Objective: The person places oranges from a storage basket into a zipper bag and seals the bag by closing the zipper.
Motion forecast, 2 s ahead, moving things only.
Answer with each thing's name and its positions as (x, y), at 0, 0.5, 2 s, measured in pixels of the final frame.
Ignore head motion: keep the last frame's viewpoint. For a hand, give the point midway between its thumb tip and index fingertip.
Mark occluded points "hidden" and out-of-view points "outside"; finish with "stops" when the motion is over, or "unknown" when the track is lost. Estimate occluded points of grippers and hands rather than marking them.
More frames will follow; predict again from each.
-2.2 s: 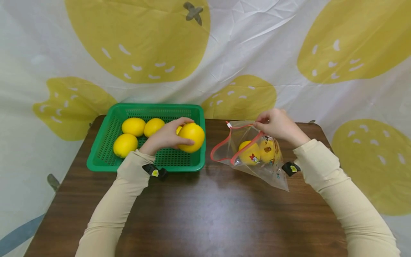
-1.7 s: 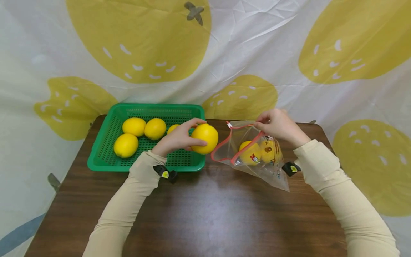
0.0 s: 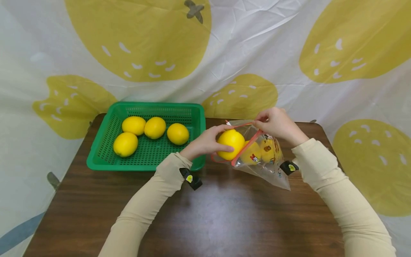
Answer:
yellow citrus fruit: (231, 144) (239, 163) (239, 163)
left hand: (234, 137) (234, 141) (190, 125)

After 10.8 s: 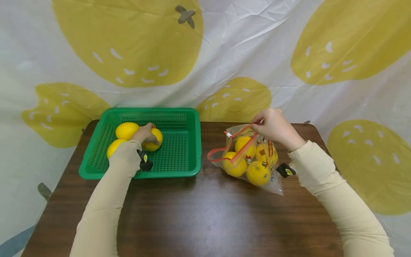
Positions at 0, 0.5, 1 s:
yellow citrus fruit: (153, 139) (158, 136) (175, 134)
left hand: (163, 134) (167, 131) (179, 130)

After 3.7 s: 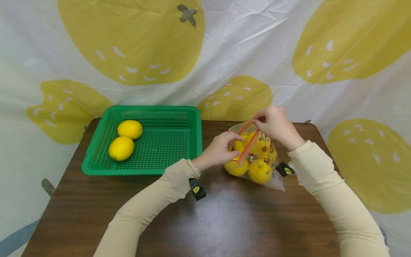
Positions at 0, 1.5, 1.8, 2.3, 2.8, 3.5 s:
left hand: (241, 145) (135, 136) (137, 138) (135, 142) (136, 144) (139, 141)

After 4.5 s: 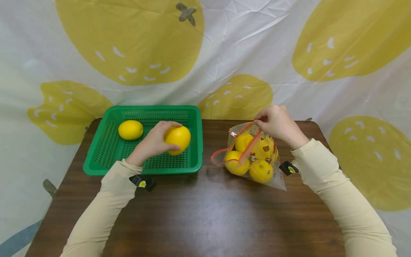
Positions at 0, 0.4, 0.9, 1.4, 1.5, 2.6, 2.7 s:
yellow citrus fruit: hidden (200, 145) (224, 146) (239, 147) stops

